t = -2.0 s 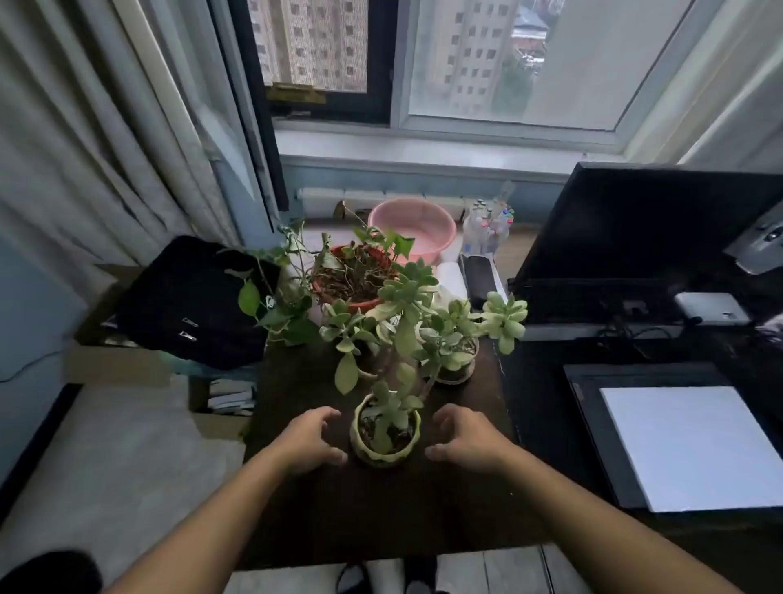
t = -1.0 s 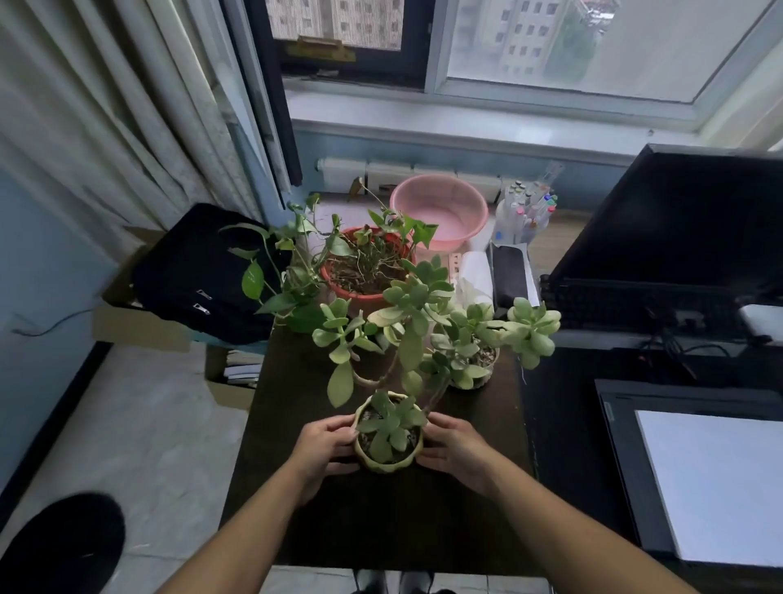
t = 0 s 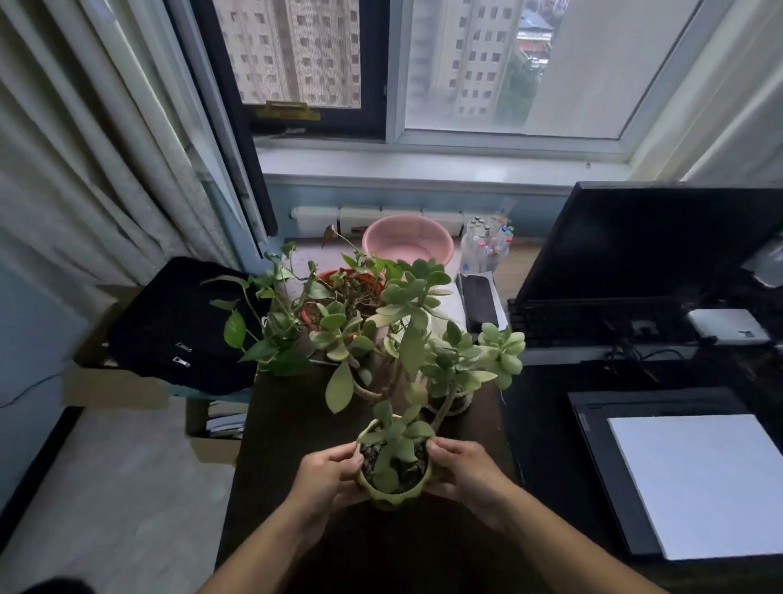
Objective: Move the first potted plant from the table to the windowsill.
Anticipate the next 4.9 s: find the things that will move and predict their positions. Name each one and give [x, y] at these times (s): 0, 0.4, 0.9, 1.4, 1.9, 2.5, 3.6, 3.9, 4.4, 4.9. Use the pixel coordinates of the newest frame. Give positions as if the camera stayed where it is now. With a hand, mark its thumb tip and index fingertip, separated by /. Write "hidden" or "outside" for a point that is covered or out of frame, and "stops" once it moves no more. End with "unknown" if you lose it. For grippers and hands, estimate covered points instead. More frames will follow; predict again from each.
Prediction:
tall jade plant in yellow-green pot: [394, 458] [393, 416] [434, 265] [489, 161] [466, 131] [447, 135] [435, 146] stops
left hand: [362, 463]/[374, 450] [354, 419]/[368, 406] [393, 268]/[406, 260] [463, 164]/[462, 168] [440, 133]/[443, 136] [426, 134]/[435, 133] [419, 142]/[427, 139] [418, 143]/[428, 138] [419, 141]/[427, 144] [424, 108]/[418, 116]
right hand: [430, 445]/[412, 441] [432, 402]/[413, 399] [476, 259]/[464, 266] [525, 152]/[517, 159] [493, 132]/[487, 134] [466, 134]/[458, 136] [454, 148]/[445, 149] [452, 147]/[444, 148] [450, 143]/[445, 147] [468, 118]/[468, 138]

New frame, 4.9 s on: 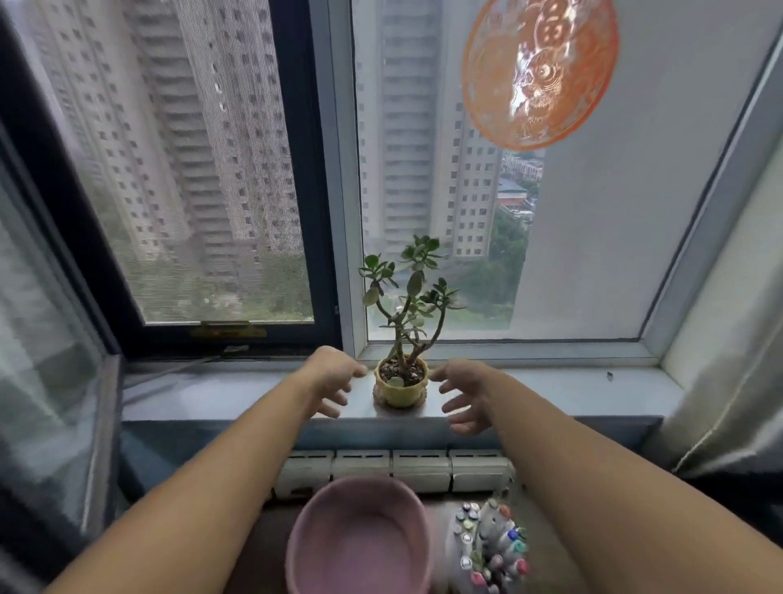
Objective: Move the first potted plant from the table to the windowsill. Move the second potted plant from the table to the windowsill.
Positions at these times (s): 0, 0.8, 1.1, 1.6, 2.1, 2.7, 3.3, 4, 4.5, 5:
left hand: [364, 370]/[359, 373] outside outside outside outside outside outside outside outside outside
right hand: [431, 375]/[437, 391] outside outside outside outside outside outside outside outside outside

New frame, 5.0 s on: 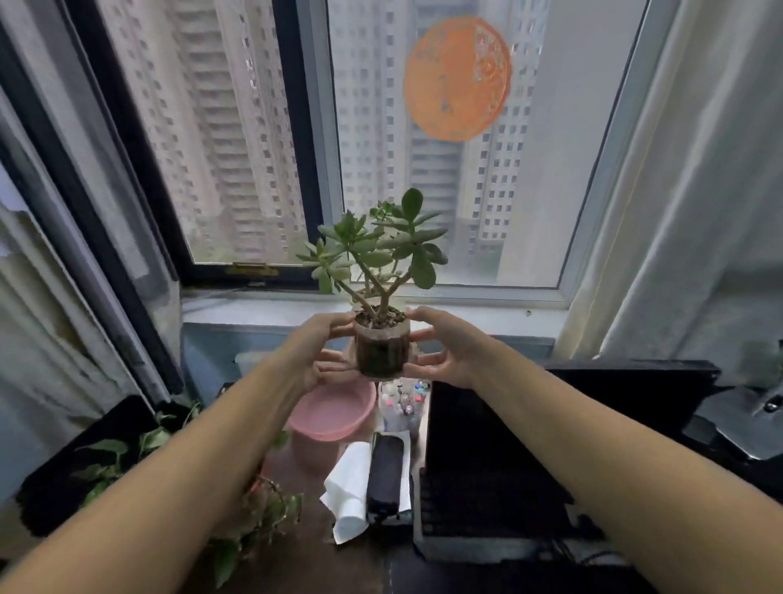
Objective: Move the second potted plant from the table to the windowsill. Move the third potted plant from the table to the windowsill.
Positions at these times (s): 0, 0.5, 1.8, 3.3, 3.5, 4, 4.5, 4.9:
small jade plant in clear pot: [382, 326] [424, 266] [435, 296] stops
left hand: [357, 318]/[362, 333] [406, 260]/[409, 273] [425, 291]/[423, 297] [413, 307]/[413, 313] [397, 312]/[396, 316] [331, 321]/[332, 325] [219, 390]/[227, 393] [93, 430]/[87, 450]
right hand: [401, 317]/[400, 328] [440, 263]/[440, 276] [446, 294]/[441, 302] [458, 297]/[465, 312] [455, 286]/[460, 303] [399, 265]/[400, 284] [304, 351]/[311, 375] [261, 424]/[269, 445]

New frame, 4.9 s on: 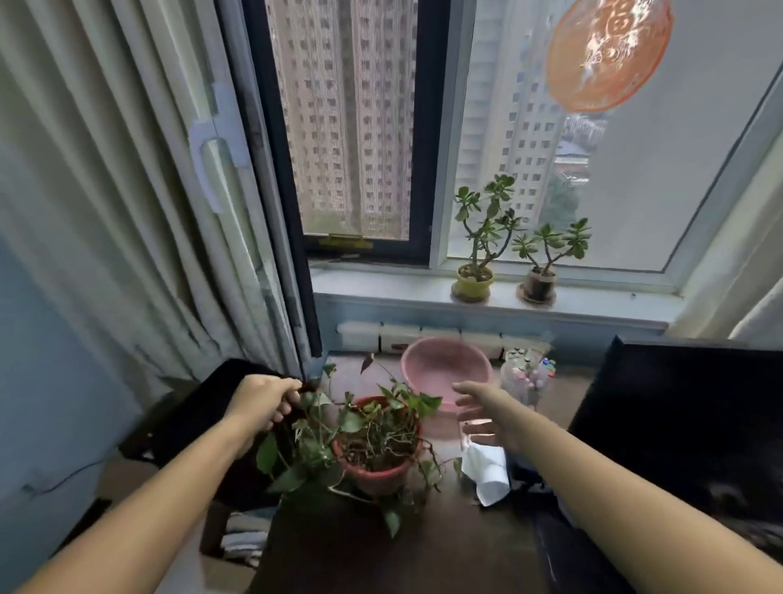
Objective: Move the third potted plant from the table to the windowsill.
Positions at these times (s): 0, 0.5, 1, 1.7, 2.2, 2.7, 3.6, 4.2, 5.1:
pothos vine in red pot: [377, 441] [377, 441] [379, 446] [383, 440] [406, 363] [428, 296] [402, 244] stops
left hand: [299, 386]/[298, 404] [313, 397]/[315, 406] [332, 398]/[338, 413] [345, 396]/[348, 405] [367, 324]/[368, 329] [402, 260]/[402, 266] [380, 219]/[383, 220] [372, 218]/[379, 222] [369, 245]/[359, 249]
right hand: [451, 389]/[453, 409] [431, 408]/[431, 420] [414, 405]/[411, 431] [425, 388]/[421, 426] [460, 311]/[450, 352] [477, 252]/[464, 291] [438, 219]/[429, 237] [424, 224]/[417, 231] [420, 252]/[424, 256]

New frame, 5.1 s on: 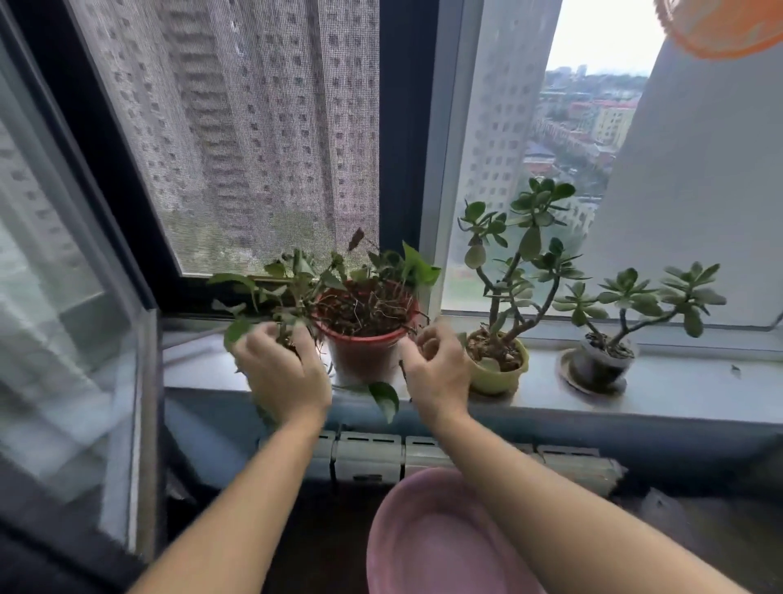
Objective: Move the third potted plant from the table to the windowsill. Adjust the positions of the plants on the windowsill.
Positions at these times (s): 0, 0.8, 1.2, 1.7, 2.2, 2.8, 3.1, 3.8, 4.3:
left hand: [295, 325]/[280, 331] [364, 370]/[348, 357] [449, 417]/[450, 421] [486, 391]/[470, 364] [484, 392]/[472, 375] [516, 401]/[519, 376] [568, 420]/[571, 382] [593, 430]/[590, 402] [597, 431]/[595, 392]
right hand: [402, 339]/[410, 346] [366, 379]/[369, 361] [492, 392]/[508, 390] [486, 381]/[496, 376] [490, 378]/[499, 371] [583, 374]/[597, 376] [628, 379]/[640, 372] [604, 398]/[605, 387] [600, 390]/[607, 384]

